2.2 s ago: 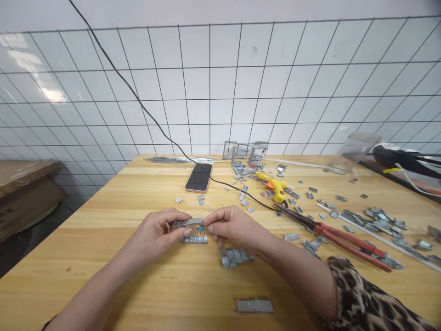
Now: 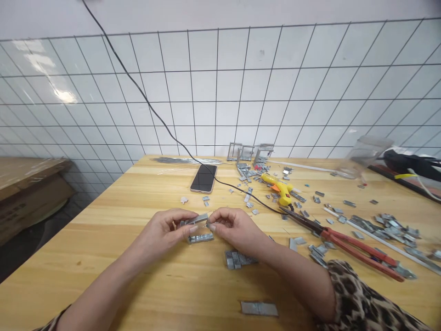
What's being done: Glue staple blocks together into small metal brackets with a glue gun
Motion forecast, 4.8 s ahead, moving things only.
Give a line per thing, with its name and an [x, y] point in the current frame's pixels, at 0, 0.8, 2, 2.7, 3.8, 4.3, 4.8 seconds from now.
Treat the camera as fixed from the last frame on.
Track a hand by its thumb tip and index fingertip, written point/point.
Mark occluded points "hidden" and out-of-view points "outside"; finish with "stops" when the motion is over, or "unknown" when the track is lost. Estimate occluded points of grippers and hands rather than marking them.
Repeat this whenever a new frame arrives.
left hand: [198, 227]/[202, 221] [198, 227]/[202, 220] [198, 238]/[200, 222] [202, 230]/[203, 232] [200, 225]/[206, 224] stops

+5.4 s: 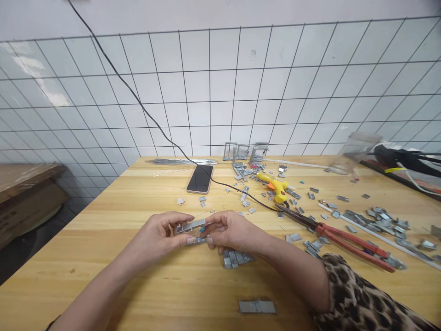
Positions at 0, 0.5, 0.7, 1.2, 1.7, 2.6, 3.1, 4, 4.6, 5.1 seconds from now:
U-shaped staple bracket: [192, 232] [191, 232] [190, 232] [183, 230] [190, 226] [196, 218] [196, 217] [196, 218] stops
left hand: [197, 237]/[197, 223] [191, 245]/[192, 224] [187, 244]/[186, 241] [184, 241]/[180, 244] [193, 240]/[187, 241] [202, 231]/[196, 231] [203, 231]/[198, 229] [199, 231]/[196, 228] [203, 233]/[199, 230] [204, 235]/[199, 232]
right hand: [208, 245]/[201, 232] [213, 242]/[206, 226] [216, 236]/[209, 221] [215, 233]/[209, 220] [213, 211]/[207, 209] [213, 217]/[214, 216] [208, 218]/[212, 215] [209, 219]/[207, 210] [211, 209]/[209, 210] [208, 215]/[210, 210]

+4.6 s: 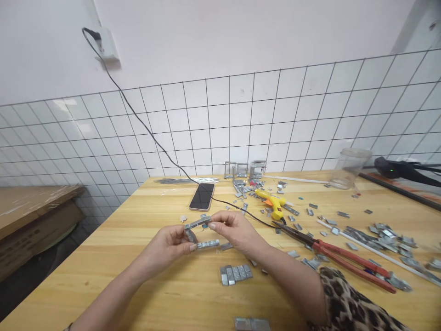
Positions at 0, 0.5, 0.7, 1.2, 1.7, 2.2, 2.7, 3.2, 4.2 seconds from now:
left hand: [201, 247]/[198, 245] [202, 248]/[198, 247] [202, 249]/[199, 249] [202, 252]/[201, 253] [203, 255]/[199, 258] [201, 247]/[199, 248] [201, 248]/[199, 245] [201, 247]/[200, 246] [192, 240]/[190, 239]
right hand: [208, 225]/[207, 226] [206, 230]/[208, 226] [205, 230]/[206, 225] [206, 229]/[207, 226] [201, 232]/[208, 225] [205, 225]/[207, 222] [206, 224]/[207, 221] [208, 226]/[206, 217] [206, 231]/[204, 219]

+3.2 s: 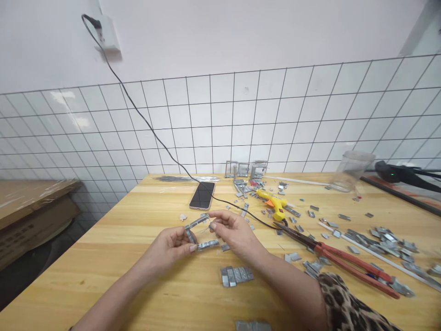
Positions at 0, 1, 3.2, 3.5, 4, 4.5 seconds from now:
U-shaped staple bracket: [198, 234] [192, 228] [173, 192] stops
left hand: [202, 247]/[200, 246] [192, 240]/[190, 239] [165, 197]/[164, 195] [163, 199]/[162, 197] [172, 188]/[169, 188] [168, 190]/[166, 190]
right hand: [210, 226]/[207, 216] [207, 231]/[205, 218] [210, 228]/[209, 222] [208, 229]/[208, 224] stops

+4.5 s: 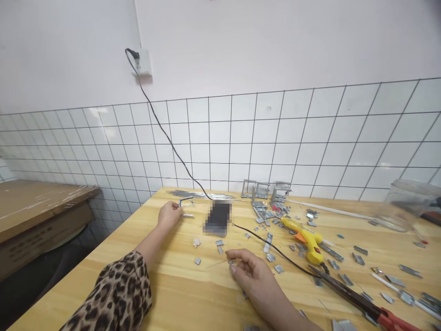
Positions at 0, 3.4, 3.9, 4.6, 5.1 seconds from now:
right hand: [230, 267]/[225, 258] [189, 210]/[191, 206] [190, 210]/[193, 206] unknown

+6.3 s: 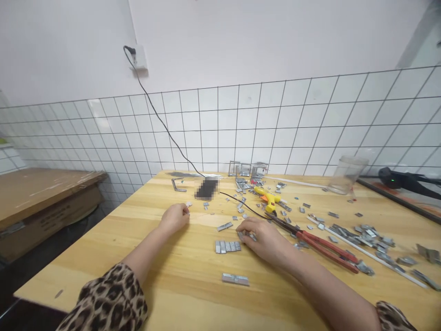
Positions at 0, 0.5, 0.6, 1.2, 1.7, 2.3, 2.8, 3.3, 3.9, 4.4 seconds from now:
narrow staple strip: [225, 226] [225, 226] [225, 226] [222, 224] [225, 228] [221, 235] [216, 234] [213, 232] [216, 234] [216, 236]
row of staple blocks: [228, 246] [228, 246] [228, 246] [228, 246] [228, 246] [228, 246] [228, 246] [231, 249] [230, 237] [230, 239]
left hand: [190, 214]/[189, 210] [211, 226]/[210, 225] [216, 226]/[216, 224] [218, 226]/[218, 230] [225, 220]/[223, 233] [224, 241]/[224, 235] [213, 237]/[218, 239] [211, 233]/[216, 236] [215, 236]/[221, 235] [216, 238]/[221, 238]
right hand: [245, 235]/[237, 235] [247, 233]/[240, 232] [247, 233]/[239, 232] [245, 234]/[238, 232] [232, 232]/[226, 227] [227, 239]/[219, 236] [231, 248]/[223, 230] [227, 253]/[228, 249] [222, 237]/[217, 235] [222, 239]/[220, 240]

